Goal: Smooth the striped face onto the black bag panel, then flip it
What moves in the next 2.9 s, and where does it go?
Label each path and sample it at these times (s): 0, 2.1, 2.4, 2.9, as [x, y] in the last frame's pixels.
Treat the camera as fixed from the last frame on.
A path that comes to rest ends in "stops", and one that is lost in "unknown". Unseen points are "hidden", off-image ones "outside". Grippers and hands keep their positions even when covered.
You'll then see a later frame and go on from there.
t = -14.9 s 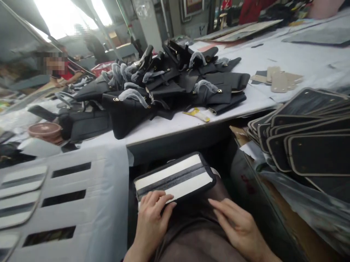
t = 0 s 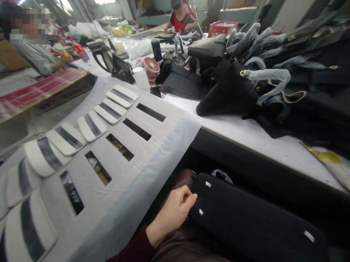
black bag panel with white striped face: [254, 222] [242, 222] [247, 226] [249, 227]

